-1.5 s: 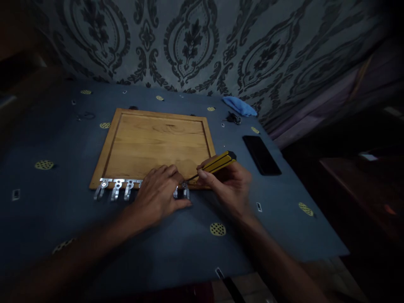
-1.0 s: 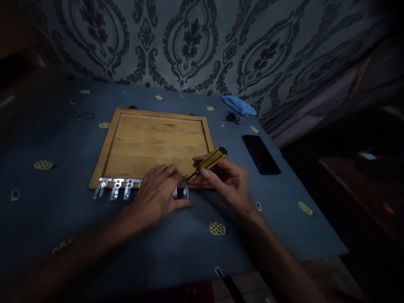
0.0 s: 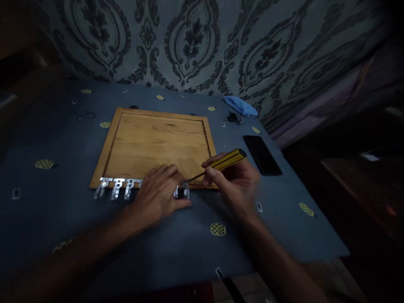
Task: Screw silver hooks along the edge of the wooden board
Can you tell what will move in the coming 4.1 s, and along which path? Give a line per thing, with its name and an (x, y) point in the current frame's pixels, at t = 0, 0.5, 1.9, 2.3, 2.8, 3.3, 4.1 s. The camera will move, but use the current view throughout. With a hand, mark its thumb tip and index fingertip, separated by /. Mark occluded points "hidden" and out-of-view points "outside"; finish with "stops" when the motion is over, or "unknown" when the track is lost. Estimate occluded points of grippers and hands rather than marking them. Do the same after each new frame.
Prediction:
yellow and black screwdriver: (218, 165) (214, 166) (210, 167) (215, 167) (216, 165) (211, 169) (210, 167)
right hand: (202, 166)/(210, 165) (195, 169)/(204, 166) (194, 174)/(200, 169) (202, 168)/(212, 168) (201, 166)/(209, 164) (195, 172)/(205, 173) (194, 172)/(202, 168)

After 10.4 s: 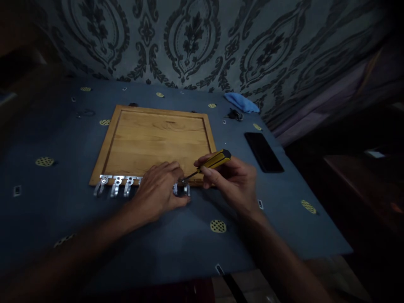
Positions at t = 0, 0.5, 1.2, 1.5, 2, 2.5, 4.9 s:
yellow and black screwdriver: (210, 163) (211, 164) (225, 164) (216, 160) (213, 161) (217, 157) (179, 156)
left hand: (187, 196)/(184, 184) (186, 196)/(183, 184) (189, 200)/(182, 181) (188, 198)/(182, 182) (187, 198)/(181, 182) (186, 197)/(182, 177) (88, 119)/(83, 112)
right hand: (198, 167)/(199, 164) (196, 168)/(200, 164) (211, 162)/(212, 158) (207, 160)/(207, 156) (202, 162)/(203, 160) (209, 155)/(209, 152) unknown

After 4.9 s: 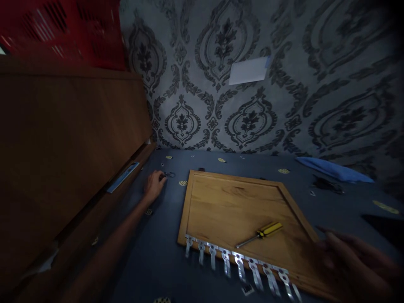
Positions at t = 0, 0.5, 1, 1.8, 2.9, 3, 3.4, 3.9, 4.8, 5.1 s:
small metal screw: hidden hidden hidden hidden outside (328, 300) (298, 286) (288, 278) stops
left hand: (168, 178)/(165, 172) (166, 183)/(164, 177) (175, 183)/(174, 182) outside outside/(285, 285) outside/(280, 277) outside/(272, 278) outside/(275, 280) outside/(276, 280) outside/(274, 279)

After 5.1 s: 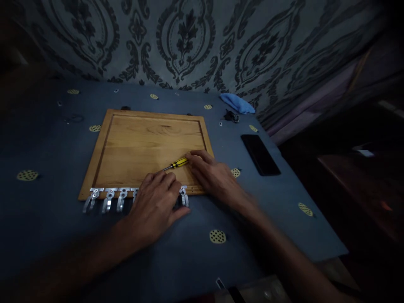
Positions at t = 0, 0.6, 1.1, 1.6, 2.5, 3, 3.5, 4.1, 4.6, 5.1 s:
yellow and black screwdriver: (176, 164) (212, 154) (224, 166) (215, 174) (217, 178) (215, 184) (212, 177) (201, 170) (208, 171) (210, 174)
right hand: (194, 167)/(184, 158) (219, 149)/(220, 148) (220, 160)/(215, 163) (214, 168)/(212, 171) (209, 175)/(207, 179) (198, 184)/(204, 179) (211, 178)/(202, 164) (195, 170)/(191, 155) (208, 166)/(201, 154) (212, 172)/(202, 157)

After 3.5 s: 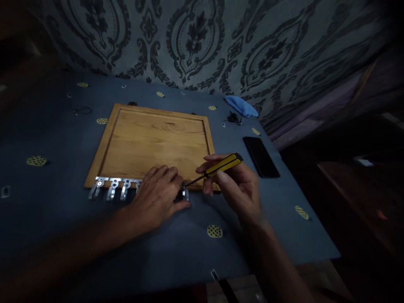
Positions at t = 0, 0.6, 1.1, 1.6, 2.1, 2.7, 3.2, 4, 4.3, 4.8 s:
yellow and black screwdriver: (216, 169) (205, 161) (211, 164) (213, 166) (213, 167) (213, 170) (214, 174) (210, 174) (213, 175) (221, 172)
right hand: (214, 171)/(205, 159) (200, 162)/(196, 149) (211, 161)/(204, 150) (215, 166)/(206, 153) (215, 169)/(207, 157) (213, 172)/(207, 161) (210, 175)/(209, 165) (209, 176)/(203, 161) (203, 174)/(209, 171) (217, 163)/(218, 164)

